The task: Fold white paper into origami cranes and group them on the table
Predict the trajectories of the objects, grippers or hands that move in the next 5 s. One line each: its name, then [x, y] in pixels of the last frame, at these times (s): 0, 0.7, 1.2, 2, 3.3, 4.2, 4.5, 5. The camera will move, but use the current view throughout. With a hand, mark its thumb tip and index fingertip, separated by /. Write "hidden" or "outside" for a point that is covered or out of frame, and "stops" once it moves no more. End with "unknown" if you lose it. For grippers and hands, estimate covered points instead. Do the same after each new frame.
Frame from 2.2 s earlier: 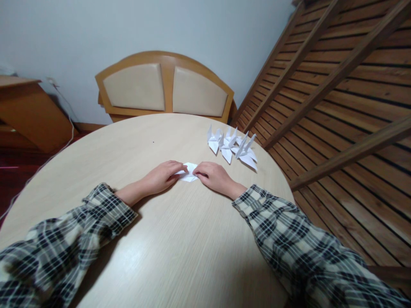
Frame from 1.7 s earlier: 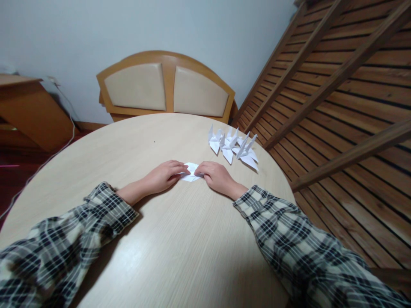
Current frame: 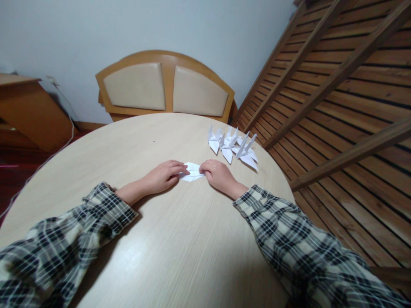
left hand: [178, 176]/[189, 174] [178, 176]/[189, 174] [178, 176]/[189, 175] [178, 176]/[189, 174] [185, 177]/[187, 176] [185, 173]/[181, 173] [186, 178]/[183, 171] [184, 177]/[185, 171]
right hand: [207, 170]/[200, 176] [207, 170]/[203, 177] [207, 171]/[202, 178] [207, 170]/[203, 176] [204, 169]/[195, 172] [201, 178]/[188, 180] [200, 180]/[187, 181] [203, 172]/[193, 171]

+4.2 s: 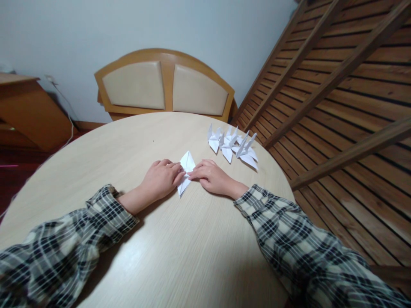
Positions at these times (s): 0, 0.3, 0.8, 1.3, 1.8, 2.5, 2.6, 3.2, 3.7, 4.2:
right hand: [201, 178]/[187, 181] [200, 180]/[186, 181] [202, 172]/[193, 171] [201, 173]/[194, 173] [193, 180]/[194, 179] [193, 178]/[196, 178] [193, 177]/[196, 178] [196, 173]/[198, 176] [196, 173]/[192, 172] [198, 175]/[190, 176]

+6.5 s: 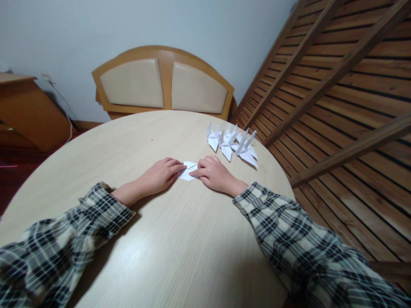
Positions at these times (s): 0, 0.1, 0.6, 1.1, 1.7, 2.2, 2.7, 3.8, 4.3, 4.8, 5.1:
left hand: [180, 174]/[186, 168] [179, 174]/[186, 169] [180, 173]/[187, 169] [179, 174]/[187, 168] [185, 178]/[185, 162] [186, 180]/[183, 161] [182, 175]/[183, 160] [179, 169]/[179, 170] [173, 166]/[182, 166] [175, 176]/[186, 172] [185, 183]/[188, 173]
right hand: [198, 174]/[190, 176] [197, 174]/[190, 176] [199, 173]/[197, 178] [195, 172]/[196, 162] [191, 177]/[196, 167] [192, 177]/[195, 168] [191, 175]/[190, 162] [195, 174]/[189, 172] [196, 176]/[185, 171] [196, 178]/[189, 176] [196, 176]/[192, 177]

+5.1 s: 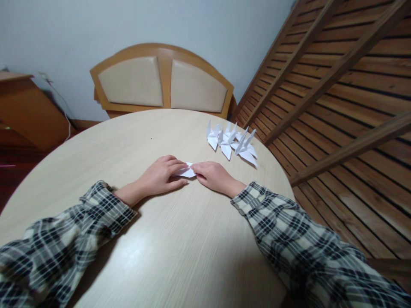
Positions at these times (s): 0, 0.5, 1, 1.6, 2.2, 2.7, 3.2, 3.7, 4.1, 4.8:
left hand: [186, 182]/[189, 171] [186, 178]/[181, 176] [186, 178]/[180, 178] [183, 174]/[180, 175] [180, 174]/[183, 172] [178, 174]/[186, 175] [178, 174]/[186, 175] [178, 174]/[187, 176] [182, 182]/[189, 177] [179, 178]/[183, 176]

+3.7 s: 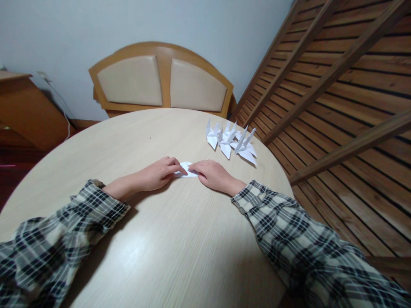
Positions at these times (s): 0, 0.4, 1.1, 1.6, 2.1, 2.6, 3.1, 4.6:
left hand: [176, 174]/[186, 175] [180, 181]/[188, 176] [178, 178]/[182, 176] [172, 172]/[175, 174] [179, 175]/[181, 172] [180, 174]/[186, 166] [180, 176]/[187, 172] [189, 183]/[188, 174]
right hand: [199, 174]/[189, 173] [196, 171]/[187, 170] [197, 170]/[188, 170] [196, 176]/[187, 180] [194, 184]/[185, 190] [197, 172]/[187, 172] [197, 175]/[187, 174] [193, 178]/[190, 177]

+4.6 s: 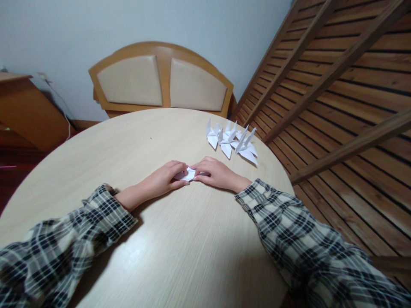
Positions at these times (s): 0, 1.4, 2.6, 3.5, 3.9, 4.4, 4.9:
left hand: [191, 183]/[189, 175] [184, 175]/[189, 174] [182, 175]/[189, 175] [182, 175]/[189, 176] [179, 175]/[190, 177] [174, 179]/[190, 175] [180, 173]/[186, 173]
right hand: [194, 178]/[191, 178] [196, 175]/[191, 173] [200, 177]/[190, 180] [206, 174]/[199, 181] [206, 175]/[199, 181] [204, 170]/[197, 173] [203, 169]/[193, 167]

